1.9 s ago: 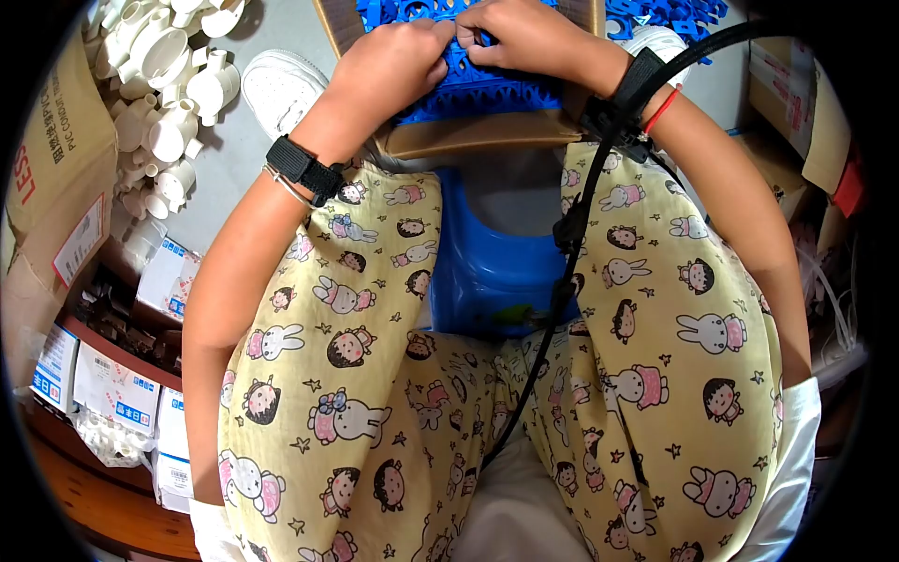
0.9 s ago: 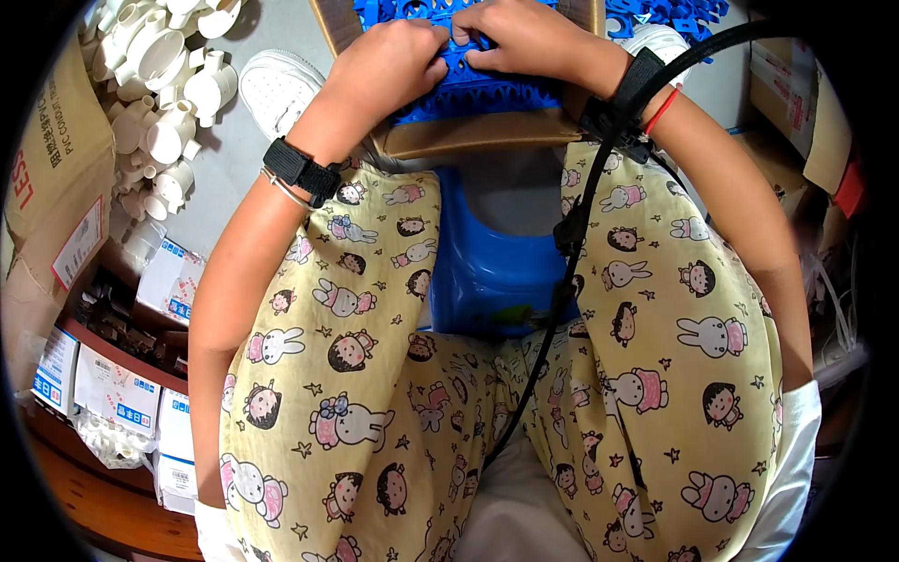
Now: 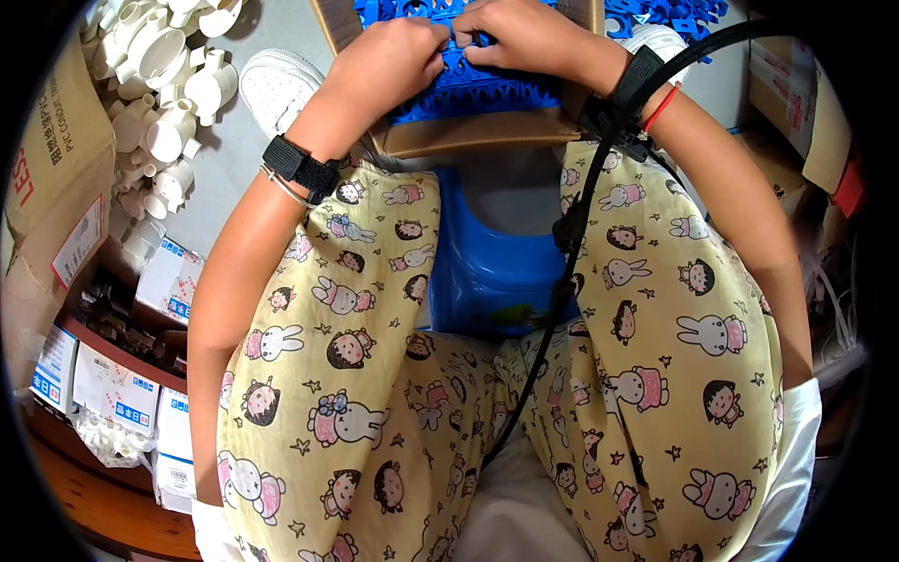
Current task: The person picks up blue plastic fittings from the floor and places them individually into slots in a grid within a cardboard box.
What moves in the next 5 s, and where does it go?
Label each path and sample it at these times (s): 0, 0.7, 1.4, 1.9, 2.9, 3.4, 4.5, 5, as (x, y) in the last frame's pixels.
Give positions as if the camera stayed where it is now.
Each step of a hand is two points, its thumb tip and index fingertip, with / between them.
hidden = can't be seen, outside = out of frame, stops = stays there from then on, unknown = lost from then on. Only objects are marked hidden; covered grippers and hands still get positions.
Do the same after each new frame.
left hand: (436, 54)/(433, 40) (436, 55)/(434, 41) (438, 45)/(437, 34) (399, 1)/(432, 5) (400, 58)/(398, 52) (398, 52)/(398, 47) (388, 76)/(409, 37) (419, 62)/(407, 47)
right hand: (472, 52)/(470, 42) (472, 49)/(482, 43) (472, 50)/(462, 36) outside (514, 36)/(509, 33) (517, 35)/(516, 32) (507, 38)/(491, 21) (511, 40)/(512, 38)

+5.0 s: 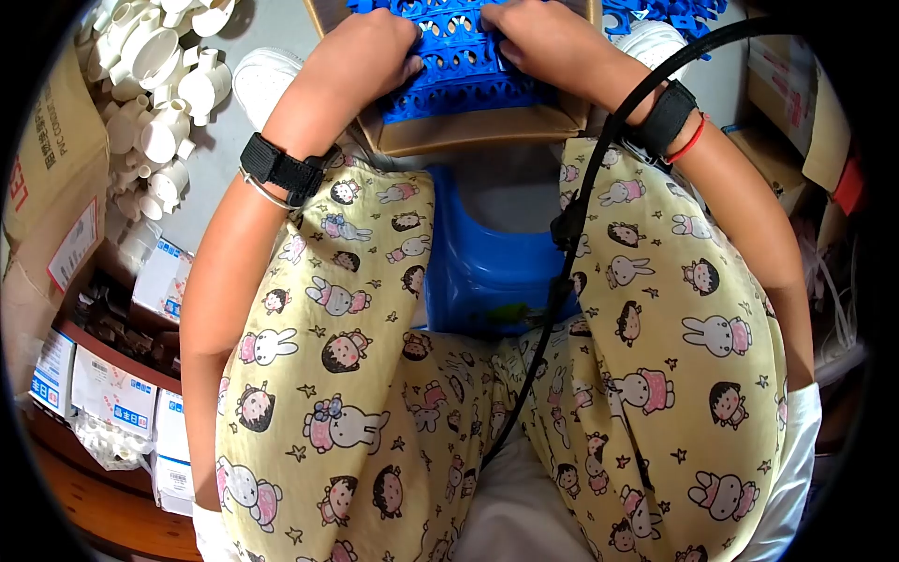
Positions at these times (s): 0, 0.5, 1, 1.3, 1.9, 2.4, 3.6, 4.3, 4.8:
left hand: (414, 58)/(403, 44) (424, 52)/(420, 38) (419, 53)/(417, 38) (429, 55)/(437, 32) (448, 51)/(463, 29) (459, 48)/(446, 40) (451, 48)/(458, 31) (452, 58)/(454, 31) (450, 58)/(451, 32)

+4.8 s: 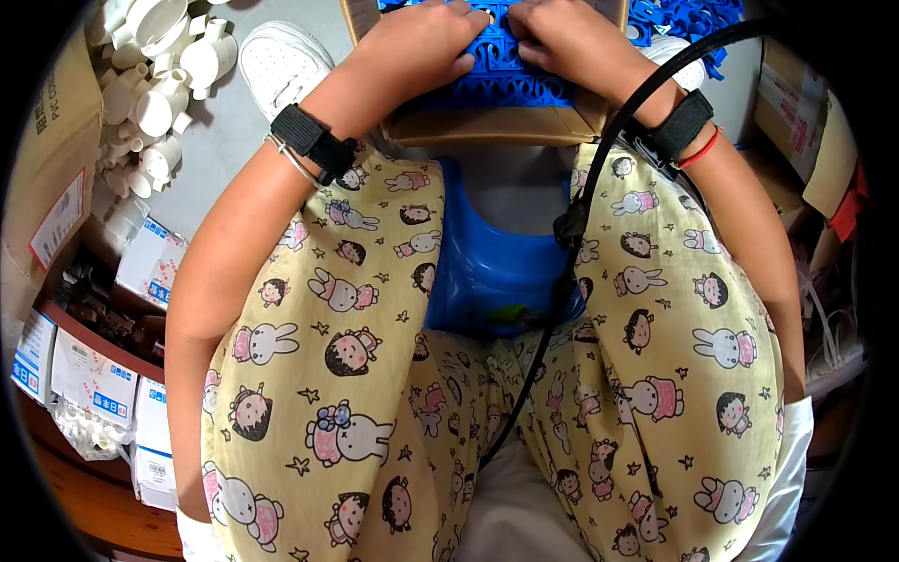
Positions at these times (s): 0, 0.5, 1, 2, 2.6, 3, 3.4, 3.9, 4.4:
left hand: (471, 50)/(475, 24) (470, 50)/(476, 22) (485, 40)/(483, 22) (486, 44)/(488, 21) (486, 43)/(486, 20) (482, 49)/(511, 29) (471, 52)/(506, 32) stops
right hand: (529, 41)/(536, 36) (531, 36)/(537, 34) (527, 41)/(529, 36) (522, 40)/(535, 42) (524, 38)/(530, 37) (528, 24)/(522, 9) outside (564, 21)/(573, 5) (561, 33)/(564, 22)

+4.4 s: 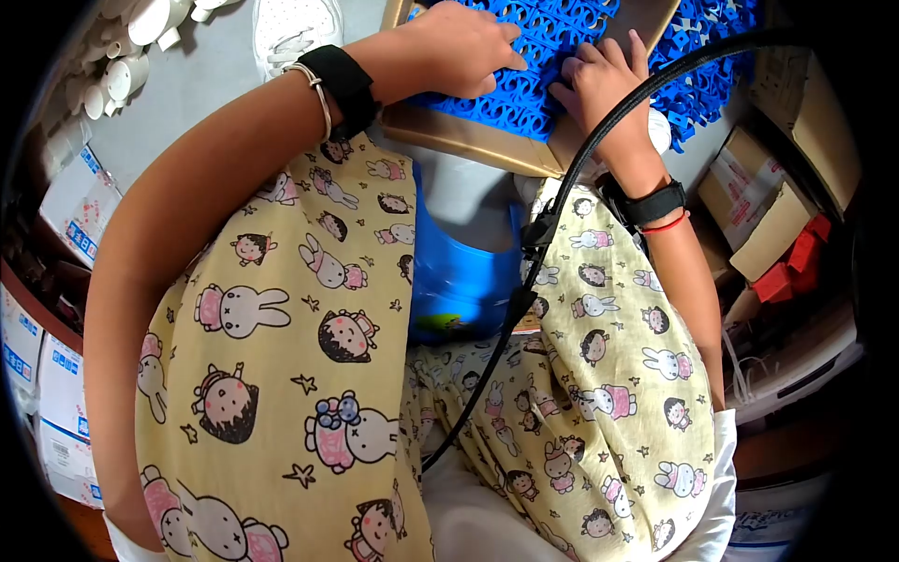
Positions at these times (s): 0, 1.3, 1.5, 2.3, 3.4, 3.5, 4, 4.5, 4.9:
left hand: (484, 66)/(518, 60) (483, 67)/(519, 59) (484, 68)/(517, 58) (501, 60)/(512, 48) (511, 63)/(496, 56) (508, 60)/(501, 53) (513, 63)/(503, 54) (512, 70)/(503, 59) (520, 71)/(513, 65)
right hand: (567, 79)/(574, 71) (564, 77)/(565, 82) (563, 77)/(567, 83) (547, 78)/(542, 66) (540, 78)/(535, 68) (541, 78)/(535, 66) (545, 76)/(543, 62) (561, 80)/(551, 68) (563, 80)/(561, 76)

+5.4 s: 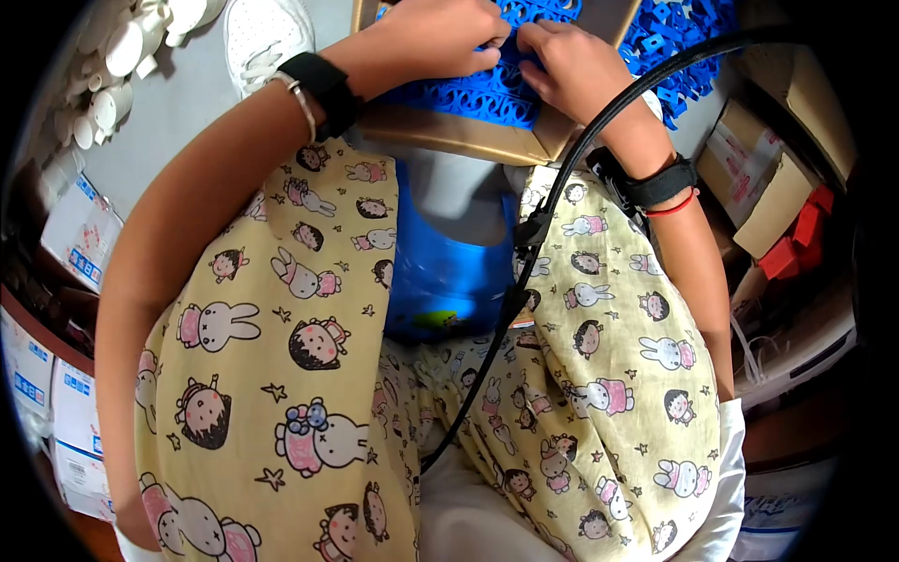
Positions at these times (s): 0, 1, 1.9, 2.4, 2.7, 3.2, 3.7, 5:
small blue plastic pipe clip: hidden hidden hidden hidden hidden outside (499, 9) (517, 28)
left hand: (495, 50)/(490, 40) (419, 39)/(413, 26) (432, 11)/outside (399, 14)/outside (413, 21)/outside outside (410, 3)/outside (408, 12)/(416, 3)
right hand: (533, 53)/(532, 39) (584, 41)/(594, 32) (484, 5)/outside (495, 28)/(497, 19) (463, 29)/(471, 15) outside (504, 4)/outside (532, 18)/(514, 11)

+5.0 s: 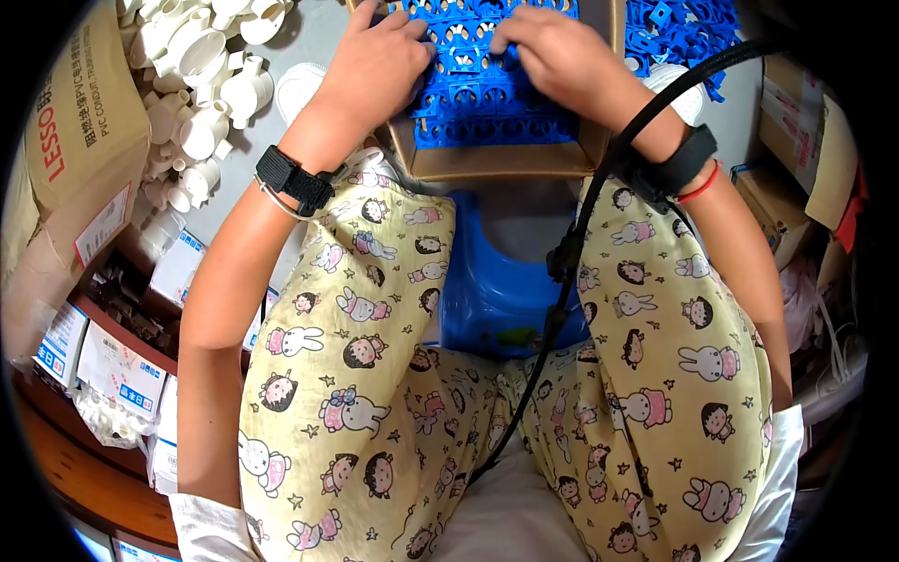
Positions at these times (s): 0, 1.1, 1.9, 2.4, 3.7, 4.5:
small blue plastic pipe clip: (510, 53) (462, 91) (456, 87) (470, 60) (458, 65) (444, 71)
left hand: (417, 68)/(421, 58) (417, 82)/(414, 73) (416, 81)/(415, 76) (409, 78)/(403, 79) (411, 74)/(406, 78) (415, 74)/(408, 74)
right hand: (518, 40)/(501, 38) (467, 94)/(458, 79) (458, 90)/(455, 78) (462, 58)/(458, 47) (459, 61)/(460, 62) (448, 66)/(452, 59)

